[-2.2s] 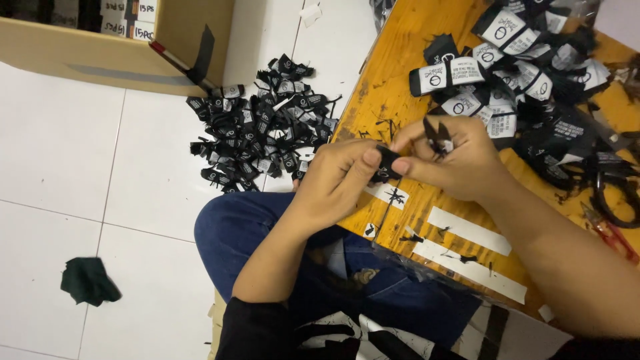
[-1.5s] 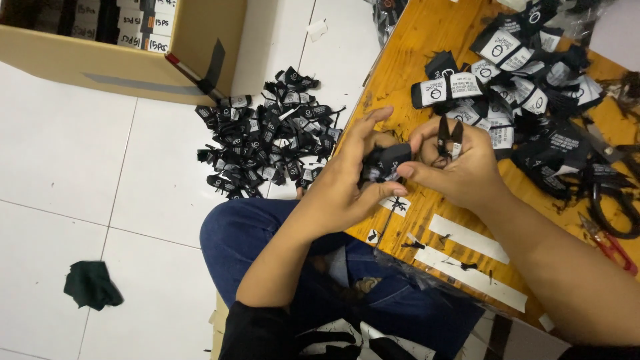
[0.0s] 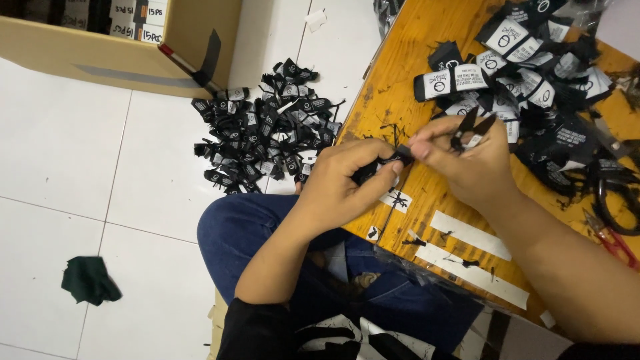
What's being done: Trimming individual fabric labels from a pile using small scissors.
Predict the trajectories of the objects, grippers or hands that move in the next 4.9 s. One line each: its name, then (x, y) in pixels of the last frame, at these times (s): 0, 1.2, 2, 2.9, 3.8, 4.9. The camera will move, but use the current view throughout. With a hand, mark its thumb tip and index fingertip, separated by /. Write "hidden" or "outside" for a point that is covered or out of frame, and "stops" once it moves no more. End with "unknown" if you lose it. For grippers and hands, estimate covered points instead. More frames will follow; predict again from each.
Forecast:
small stack of black fabric labels: (383, 163) (380, 151) (380, 147) (380, 152) stops
small black thread snips: (468, 134) (472, 112) (454, 140) (463, 136) (475, 119) (474, 117)
left hand: (397, 169)/(397, 163) (388, 160)/(397, 154) (388, 153)/(387, 105) (387, 152)/(383, 137) (388, 159)/(386, 146) (388, 158)/(387, 144)
right hand: (412, 146)/(418, 141) (470, 113)/(429, 128) (402, 154)/(413, 142) (410, 146)/(419, 140) (430, 120)/(424, 123) (429, 118)/(427, 122)

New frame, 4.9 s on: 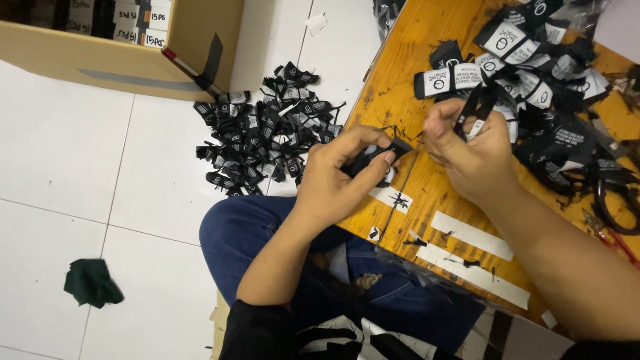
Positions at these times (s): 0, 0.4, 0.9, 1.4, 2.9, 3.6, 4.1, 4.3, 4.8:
small stack of black fabric labels: (380, 155) (378, 153) (374, 153) (370, 149) (363, 145) (363, 145) (366, 146) stops
small black thread snips: (472, 118) (498, 102) (460, 122) (461, 130) (401, 143) stops
left hand: (388, 159)/(387, 145) (388, 157)/(383, 144) (384, 152)/(382, 141) (386, 150)/(383, 138) (378, 145)/(374, 136) (378, 147)/(376, 136) (381, 149)/(376, 138) (382, 151)/(377, 142) (384, 152)/(382, 142)
right hand: (427, 119)/(426, 123) (472, 96)/(455, 117) (419, 126)/(420, 135) (408, 144)/(417, 119) (417, 124)/(426, 180) (416, 122)/(426, 178) stops

